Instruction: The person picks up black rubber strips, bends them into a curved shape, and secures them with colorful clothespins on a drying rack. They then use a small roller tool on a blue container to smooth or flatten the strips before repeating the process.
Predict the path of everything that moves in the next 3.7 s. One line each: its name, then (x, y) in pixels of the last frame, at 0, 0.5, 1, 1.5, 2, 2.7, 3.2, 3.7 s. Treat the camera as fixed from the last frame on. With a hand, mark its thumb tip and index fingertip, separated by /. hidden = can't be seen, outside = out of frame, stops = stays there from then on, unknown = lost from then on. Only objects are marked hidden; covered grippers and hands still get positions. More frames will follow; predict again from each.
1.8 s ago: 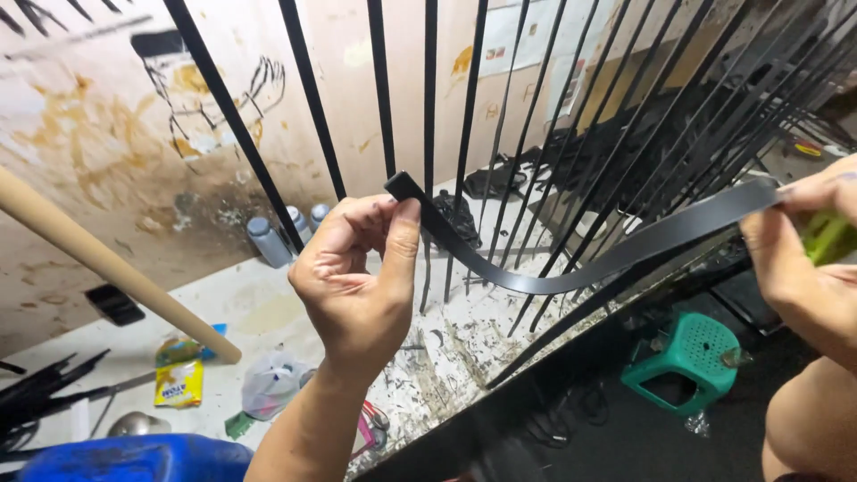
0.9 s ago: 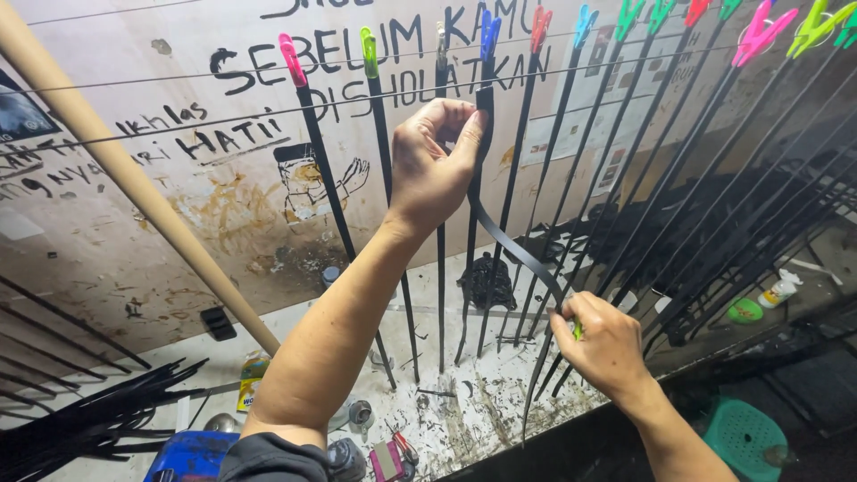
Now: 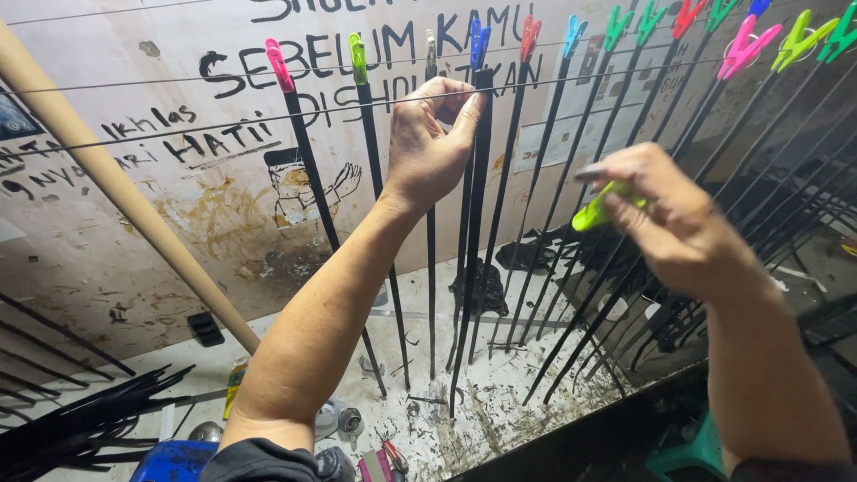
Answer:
long black rubber strip: (470, 254) (473, 250) (469, 277) (472, 274) (473, 269) (478, 289) (518, 281) (557, 259)
lime green clothespin: (599, 209) (565, 10) (534, 25) (522, 56) (510, 66) (513, 73) (567, 73) (635, 66)
left hand: (482, 94)/(482, 101) (483, 104)/(482, 116) (483, 106)/(481, 115) (486, 111)/(486, 123) (490, 115)/(489, 125) (507, 146)/(496, 140) (530, 216)/(525, 216) (577, 210)/(570, 211)
right hand: (614, 202)/(587, 195) (576, 27)/(550, 29) (541, 41)/(588, 19) (515, 54)/(548, 38) (497, 65)/(532, 46) (504, 83)/(525, 53) (559, 76)/(577, 48) (639, 58)/(643, 68)

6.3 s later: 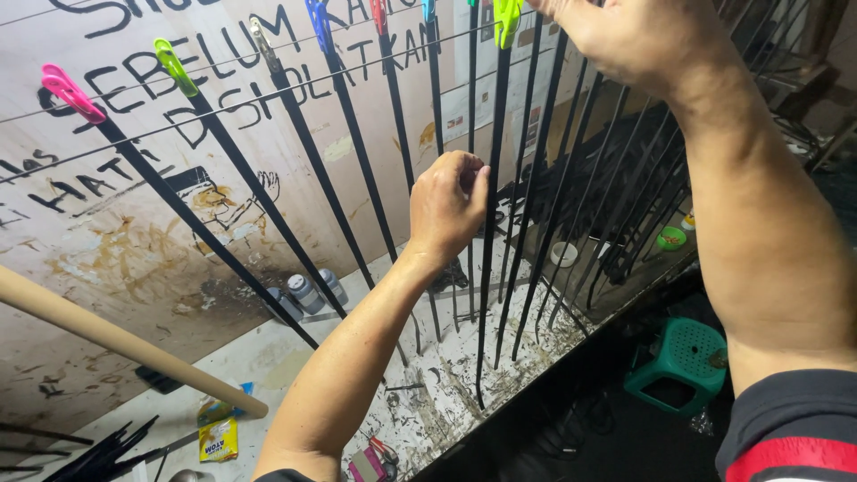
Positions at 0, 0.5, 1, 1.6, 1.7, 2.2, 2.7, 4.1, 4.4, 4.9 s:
long black rubber strip: (489, 234) (479, 255) (479, 255) (479, 255) (479, 255) (479, 255) (479, 255) hidden hidden hidden
left hand: (483, 172)/(478, 176) (468, 286)/(465, 290) (458, 386)/(455, 392) (444, 433)/(446, 437) (445, 437)/(448, 440) outside outside outside outside outside

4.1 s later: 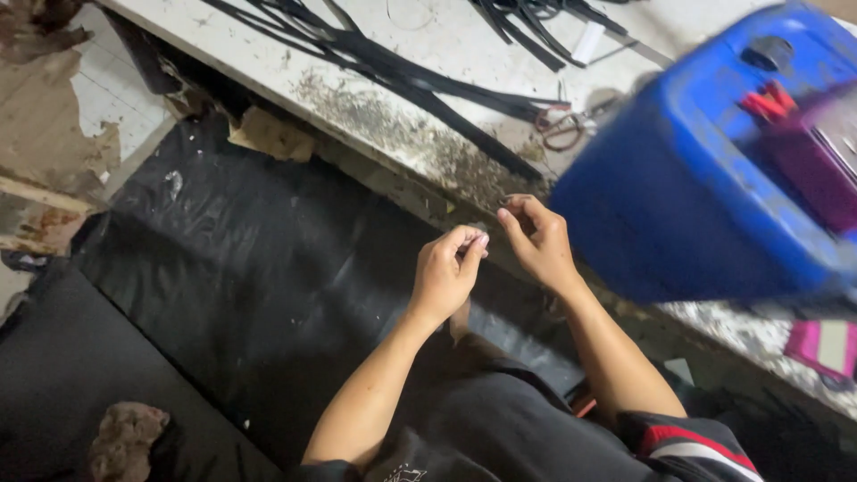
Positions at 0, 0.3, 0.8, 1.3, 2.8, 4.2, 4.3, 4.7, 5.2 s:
long black rubber strip: (415, 76) (415, 76) (415, 76) (410, 91) (640, 19) hidden hidden hidden (843, 173)
left hand: (485, 238)/(486, 238) (463, 166)/(460, 170) (445, 102)/(446, 105) (441, 82)/(443, 87) outside outside outside outside outside
right hand: (500, 212)/(506, 214) (475, 126)/(480, 129) (485, 115)/(489, 104) (488, 134)/(491, 126) outside outside outside outside outside

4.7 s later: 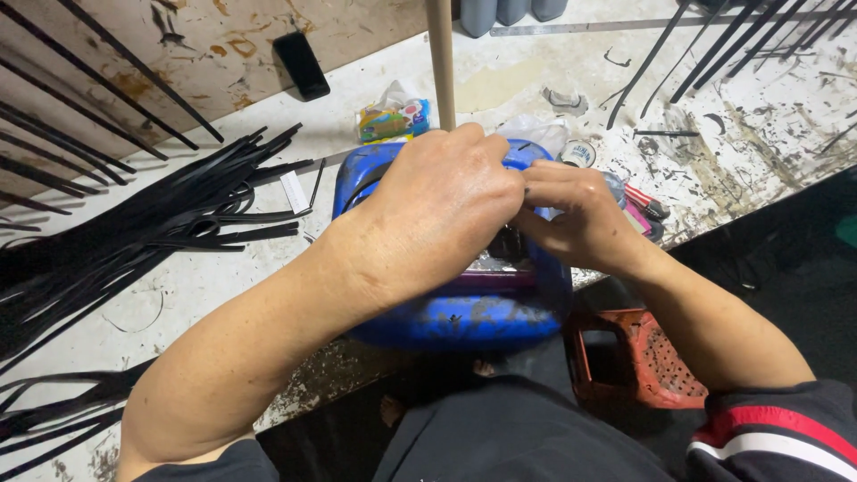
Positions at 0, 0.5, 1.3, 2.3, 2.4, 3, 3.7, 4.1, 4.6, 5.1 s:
long black rubber strip: hidden (525, 199) (281, 202) (307, 173) (303, 170) (284, 175) (436, 172) (428, 175) (437, 168) (436, 166)
left hand: (477, 196)/(481, 213) (467, 199)/(478, 203) (455, 218)/(452, 214) (486, 224)/(484, 224) stops
right hand: (510, 200)/(513, 215) (502, 208)/(505, 208) (500, 211)/(512, 216) (535, 213)/(545, 223) (551, 214)/(560, 222) (542, 226)/(541, 219) (546, 232)/(554, 223) (533, 231)/(540, 224) (552, 234)/(565, 226) (567, 236)/(577, 227)

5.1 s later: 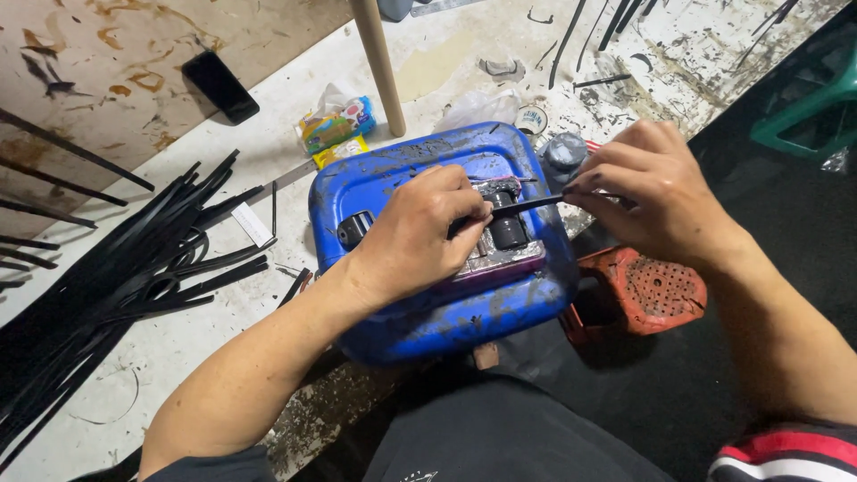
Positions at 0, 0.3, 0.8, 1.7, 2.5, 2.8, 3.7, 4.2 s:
long black rubber strip: (525, 205) (504, 211) (506, 213) (504, 212) (524, 206) (542, 206) stops
right hand: (560, 208)/(569, 197) (522, 209)/(532, 202) (526, 211)/(541, 203) (519, 211)/(535, 203) (549, 221)/(557, 201) (575, 209)/(588, 198) (571, 210)/(584, 199) (569, 219)/(582, 204)

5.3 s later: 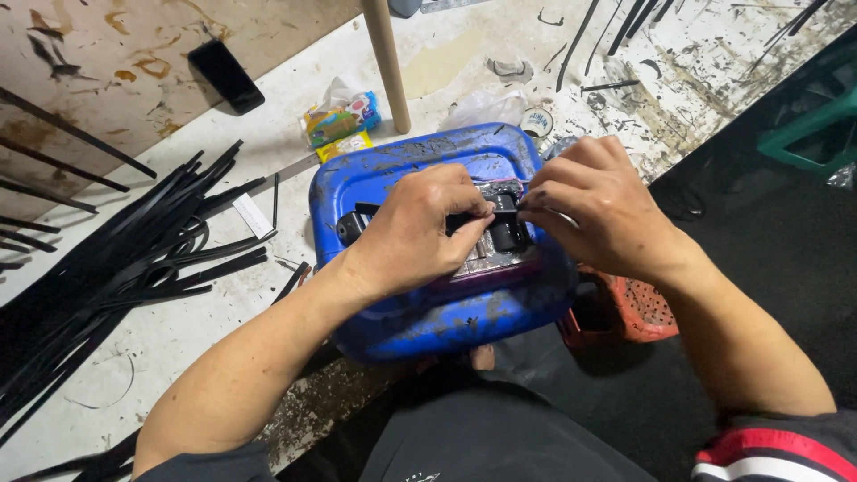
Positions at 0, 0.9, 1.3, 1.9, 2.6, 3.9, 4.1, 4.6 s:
long black rubber strip: (506, 213) (526, 211) (553, 202) (580, 182) (559, 186) (683, 332) (677, 366) (636, 404)
left hand: (486, 218)/(486, 222) (486, 220)/(495, 218) (486, 221)/(492, 228) (506, 200)/(513, 203) (514, 205)/(521, 185) (676, 337)/(669, 354) (665, 369)/(662, 383) (622, 442)/(627, 441)
right hand: (526, 218)/(534, 208) (544, 209)/(560, 202) (574, 193)/(603, 195) (597, 165)/(650, 171) (609, 172)/(627, 192) (714, 362)/(712, 348) (676, 387)/(664, 399) (636, 382)/(637, 393)

